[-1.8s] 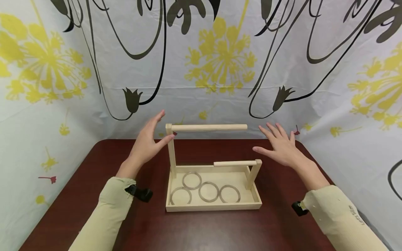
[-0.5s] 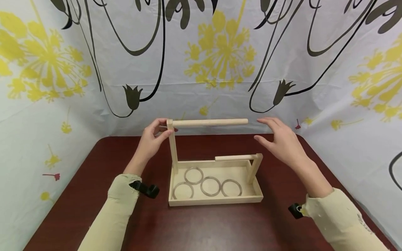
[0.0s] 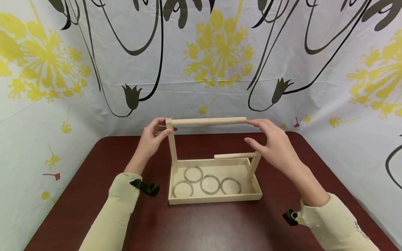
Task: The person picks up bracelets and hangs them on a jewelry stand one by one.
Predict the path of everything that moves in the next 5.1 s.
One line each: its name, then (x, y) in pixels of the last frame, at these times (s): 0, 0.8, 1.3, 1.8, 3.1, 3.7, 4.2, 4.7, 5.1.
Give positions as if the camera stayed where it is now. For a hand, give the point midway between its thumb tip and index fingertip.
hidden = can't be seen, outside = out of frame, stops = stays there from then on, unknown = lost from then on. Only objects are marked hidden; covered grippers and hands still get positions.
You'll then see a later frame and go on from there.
translucent pink bracelet: (210, 184) (210, 184) (210, 184) (210, 184) (210, 184) (210, 184) (209, 183) (205, 178) (199, 177)
right hand: (250, 131) (220, 148) (207, 157) (198, 171) (209, 174) (209, 183) (208, 184) (204, 176) (199, 176)

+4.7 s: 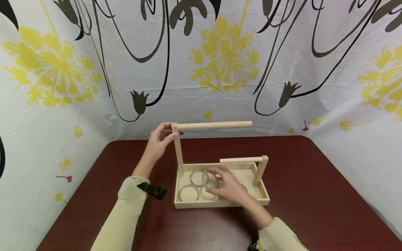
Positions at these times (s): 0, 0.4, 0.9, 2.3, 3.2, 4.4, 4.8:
translucent pink bracelet: (210, 182) (204, 181) (202, 180) (229, 144) (254, 125) (245, 126) (241, 126)
right hand: (209, 180) (205, 180) (202, 179) (231, 144) (257, 125) (250, 123) (246, 124)

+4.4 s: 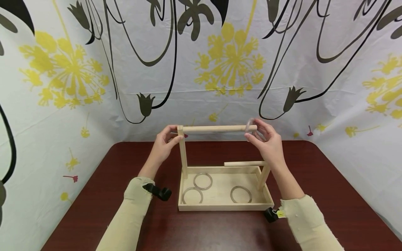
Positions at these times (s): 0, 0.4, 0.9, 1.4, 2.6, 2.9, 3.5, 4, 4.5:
translucent pink bracelet: (250, 129) (246, 129) (241, 131) (230, 132) (221, 135) stops
right hand: (254, 126) (251, 127) (244, 130) (234, 130) (229, 134) (230, 134) (236, 134) (240, 135) (241, 139)

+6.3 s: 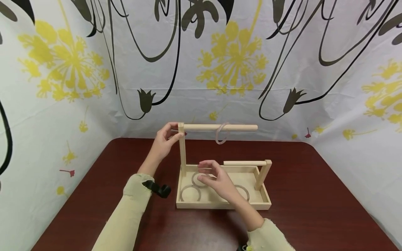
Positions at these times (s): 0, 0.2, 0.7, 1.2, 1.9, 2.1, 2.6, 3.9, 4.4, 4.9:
right hand: (202, 170) (205, 171) (211, 170) (211, 173) (206, 179) (207, 179) (208, 181) (202, 175) (200, 176) (203, 171)

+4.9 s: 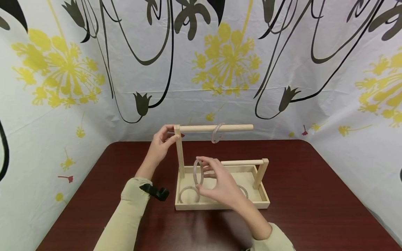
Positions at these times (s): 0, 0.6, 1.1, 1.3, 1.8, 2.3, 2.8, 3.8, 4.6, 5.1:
translucent pink bracelet: (199, 173) (217, 153) (236, 140) (240, 137) (248, 132) (248, 130) (243, 131) (237, 133) stops
right hand: (200, 173) (220, 152) (239, 139) (243, 136) (250, 131) (252, 128) (250, 128) (249, 131) (254, 143) (258, 149)

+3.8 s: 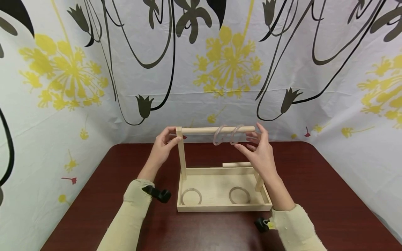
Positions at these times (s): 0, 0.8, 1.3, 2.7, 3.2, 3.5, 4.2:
left hand: (184, 134) (184, 133) (184, 133) (183, 133) (186, 147) (191, 156) (204, 189)
right hand: (251, 133) (256, 145) (260, 150) (265, 163) stops

